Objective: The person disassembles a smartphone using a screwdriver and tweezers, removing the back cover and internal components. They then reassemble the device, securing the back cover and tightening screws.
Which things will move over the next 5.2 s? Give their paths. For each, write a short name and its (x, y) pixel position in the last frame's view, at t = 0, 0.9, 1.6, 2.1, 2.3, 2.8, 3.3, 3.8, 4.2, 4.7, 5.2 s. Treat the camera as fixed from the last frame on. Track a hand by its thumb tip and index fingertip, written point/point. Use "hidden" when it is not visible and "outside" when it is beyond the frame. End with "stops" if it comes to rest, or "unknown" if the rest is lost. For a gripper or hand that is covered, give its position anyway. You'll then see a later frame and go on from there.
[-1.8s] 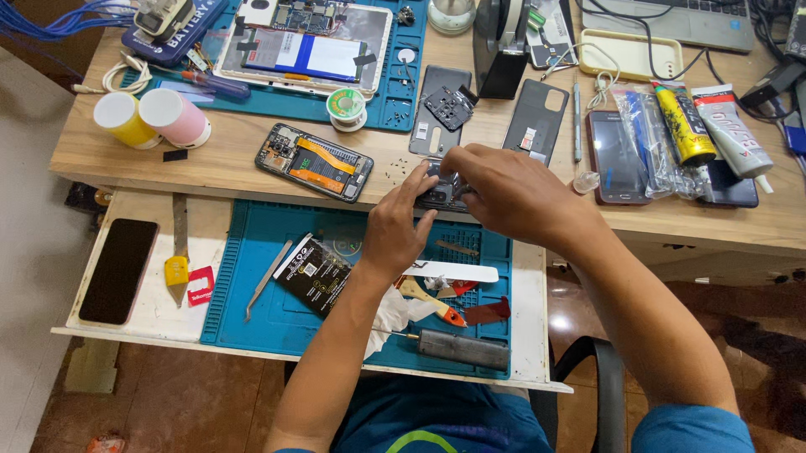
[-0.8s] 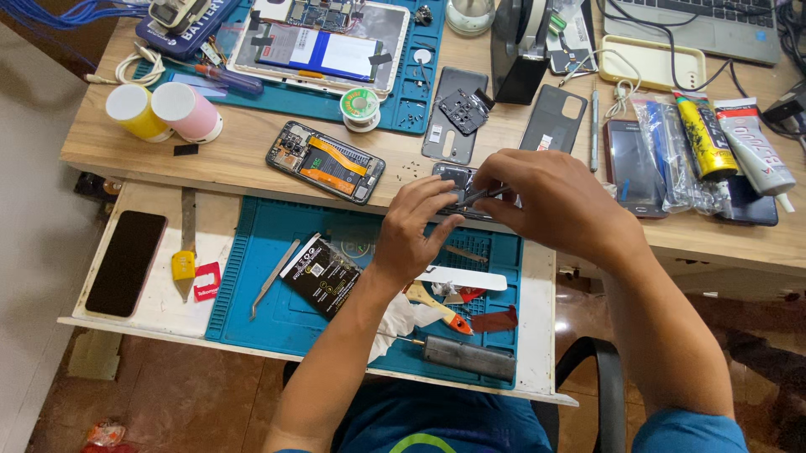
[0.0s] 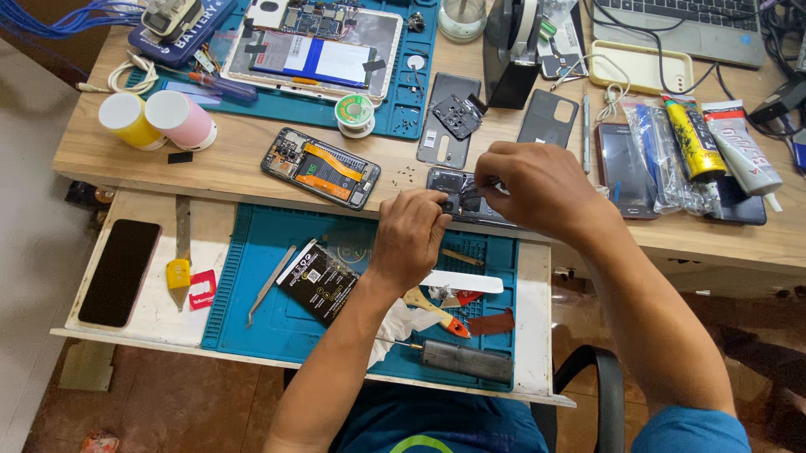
small dark precision screwdriver: (485, 186) (470, 179) (469, 178) (472, 179) (475, 180) (487, 176) (492, 176) (515, 162) (593, 143) (660, 146) (545, 171)
left hand: (449, 214)/(441, 221) (450, 211)/(445, 213) (445, 210)/(441, 216) (449, 211)/(443, 212) (449, 209)/(443, 214) (450, 189)/(446, 193) (446, 177)/(455, 171) (453, 182)/(464, 169) (518, 158)/(522, 157) (533, 145)/(539, 145) (450, 162)/(454, 153)
right hand: (487, 186)/(481, 185) (468, 173)/(466, 148) (477, 174)/(472, 143) (481, 173)/(472, 154) (484, 174)/(477, 156) (486, 183)/(472, 155) (489, 182)/(476, 159) (508, 168)/(504, 153) (583, 148)/(588, 135) (647, 149)/(664, 136) (537, 172)/(532, 168)

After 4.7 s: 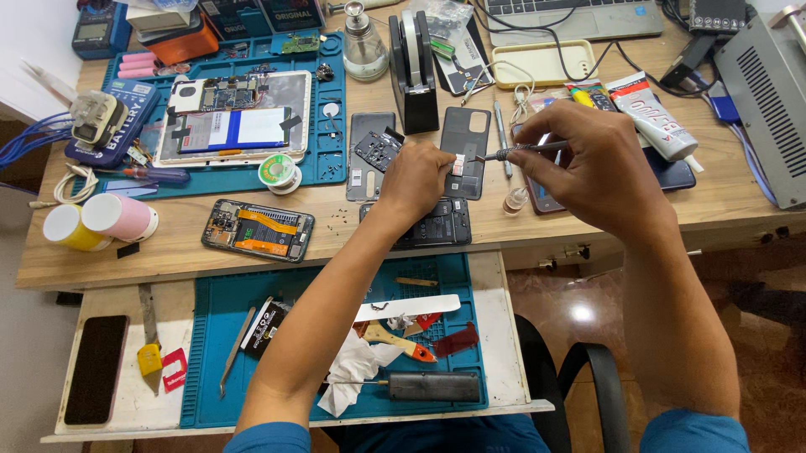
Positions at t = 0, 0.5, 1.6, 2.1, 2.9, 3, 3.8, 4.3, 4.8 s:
small dark precision screwdriver: (523, 151) (434, 195) (373, 200) (368, 192) (371, 192) (372, 193) (380, 189) stops
left hand: (448, 163)/(455, 160) (361, 201)/(365, 191) (375, 247)/(364, 212) (378, 249)/(364, 209) (373, 251)/(346, 180) (374, 250)/(347, 180) (371, 250)/(347, 181) (374, 243)/(346, 185) (370, 233)/(348, 187)
right hand: (514, 156)/(523, 142) (427, 197)/(422, 194) (381, 197)/(380, 200) (370, 190)/(351, 176) (366, 189)/(365, 173) (375, 190)/(365, 174) (377, 200)/(365, 171) (380, 185)/(374, 170) (384, 195)/(363, 173)

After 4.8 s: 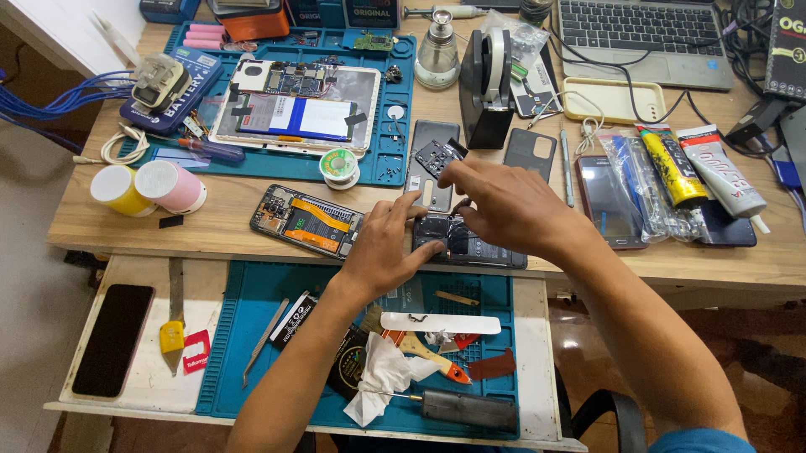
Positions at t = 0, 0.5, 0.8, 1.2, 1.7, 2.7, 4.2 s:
small dark precision screwdriver: (462, 203) (463, 205) (467, 203) (469, 199) (458, 206) (440, 204) (448, 203)
left hand: (434, 244)/(419, 194) (386, 191)/(395, 175) (420, 216)/(422, 208) (429, 219)/(429, 218) (428, 241)/(428, 240) stops
right hand: (465, 209)/(448, 183) (461, 211)/(453, 186) (465, 206)/(457, 190) (457, 201)/(456, 196) (460, 202)/(461, 206) (441, 185)/(433, 177) (440, 210)/(433, 174)

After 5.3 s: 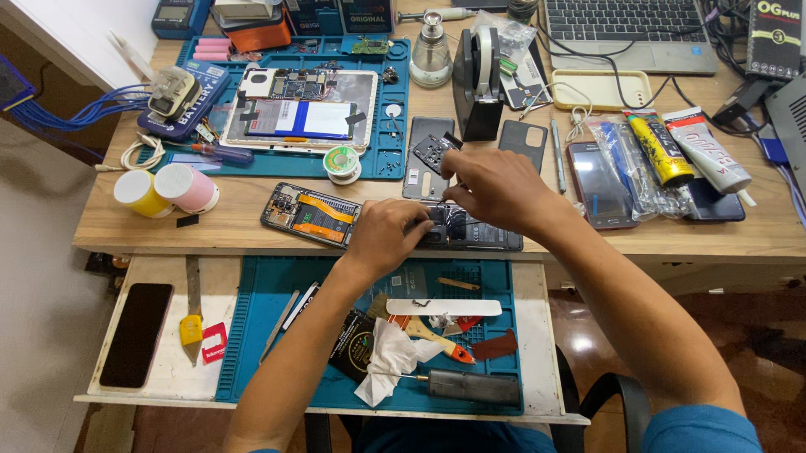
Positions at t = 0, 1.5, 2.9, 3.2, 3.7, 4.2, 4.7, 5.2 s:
small dark precision screwdriver: (453, 193) (482, 176) (494, 195) (452, 199) (429, 199) (413, 197) hidden hidden
left hand: (427, 222)/(428, 219) (435, 179)/(441, 175) (417, 210)/(418, 204) (416, 247)/(416, 230) stops
right hand: (453, 192)/(450, 178) (484, 177)/(482, 172) (494, 195)/(490, 191) (444, 200)/(444, 197) (431, 200)/(430, 202) (414, 193)/(398, 186) (408, 188)/(403, 167) (407, 184)/(401, 175)

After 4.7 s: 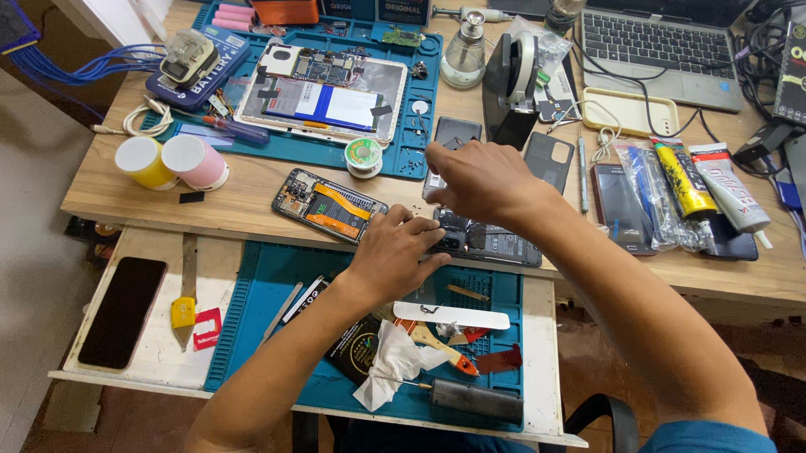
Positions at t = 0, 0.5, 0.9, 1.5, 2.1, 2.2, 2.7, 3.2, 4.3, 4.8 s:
small dark precision screwdriver: hidden hidden hidden (457, 201) (480, 202) (482, 204) (469, 221) hidden (447, 216) (450, 219)
left hand: (449, 255)/(443, 234) (446, 257)/(441, 234) (448, 257)/(443, 235) (446, 257)/(439, 239) (431, 224)/(431, 225) (428, 228)/(430, 228) (439, 270)/(439, 266) stops
right hand: (442, 191)/(439, 168) (441, 187)/(435, 177) (447, 192)/(442, 167) (451, 210)/(444, 177) (473, 204)/(472, 197) (476, 207)/(475, 200) (460, 224)/(459, 224) (445, 226)/(436, 221) (453, 220)/(429, 199) (461, 226)/(430, 196)

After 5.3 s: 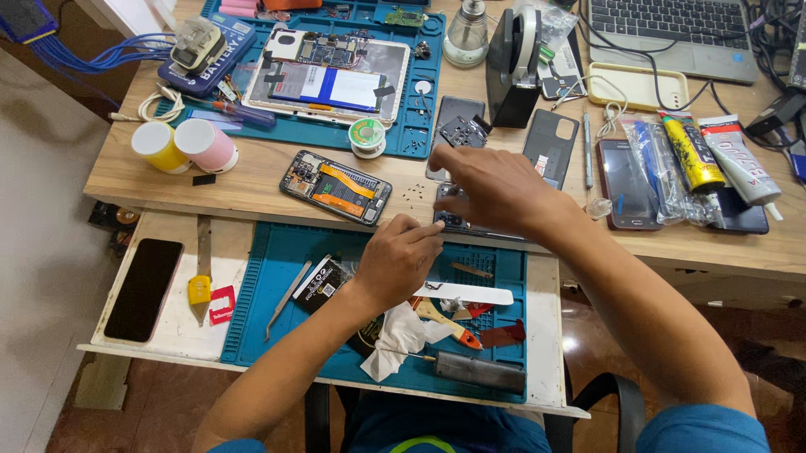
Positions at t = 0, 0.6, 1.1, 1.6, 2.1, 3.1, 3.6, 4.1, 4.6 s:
small dark precision screwdriver: (453, 193) (458, 192) (469, 190) (537, 175) (665, 170) (537, 224) (481, 217) (435, 207) (436, 206)
left hand: (441, 249)/(439, 243) (442, 251)/(443, 245) (440, 241)/(442, 241) (467, 185)/(475, 176) (552, 154)/(545, 159) (433, 210)/(445, 202) (425, 240)/(430, 224) stops
right hand: (444, 203)/(435, 171) (459, 202)/(436, 172) (464, 198)/(453, 184) (534, 183)/(532, 170) (654, 171)/(667, 168) (526, 223)/(522, 217) (471, 219)/(467, 215) (447, 209)/(438, 203) (435, 220)/(416, 187)

